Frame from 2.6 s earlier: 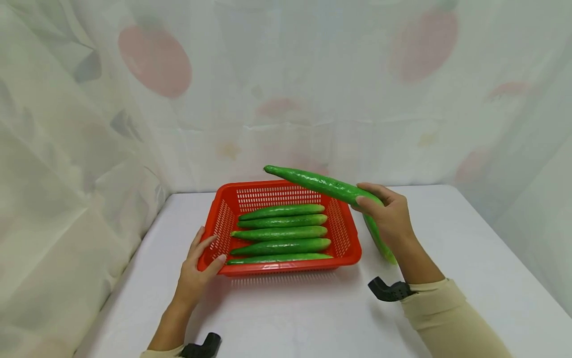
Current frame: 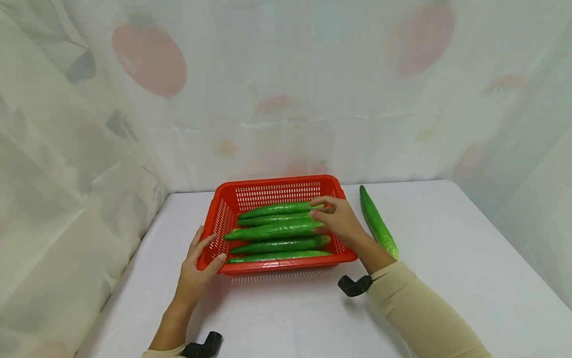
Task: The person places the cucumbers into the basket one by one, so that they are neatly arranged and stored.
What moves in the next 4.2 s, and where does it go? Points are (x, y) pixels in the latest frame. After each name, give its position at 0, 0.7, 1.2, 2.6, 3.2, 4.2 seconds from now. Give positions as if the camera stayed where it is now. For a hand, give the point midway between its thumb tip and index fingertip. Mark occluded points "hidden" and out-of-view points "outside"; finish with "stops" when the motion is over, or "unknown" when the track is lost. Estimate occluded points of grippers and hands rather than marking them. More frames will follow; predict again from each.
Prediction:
right hand: (303, 210) (317, 201) (341, 194) (388, 205) (387, 214) (378, 231)

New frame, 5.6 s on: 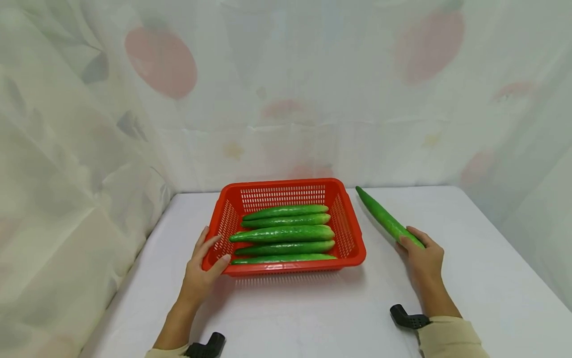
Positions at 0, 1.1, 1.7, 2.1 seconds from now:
green cucumber: (388, 220) (384, 199) (353, 189) (328, 190)
right hand: (399, 232) (400, 209) (370, 197) (348, 196)

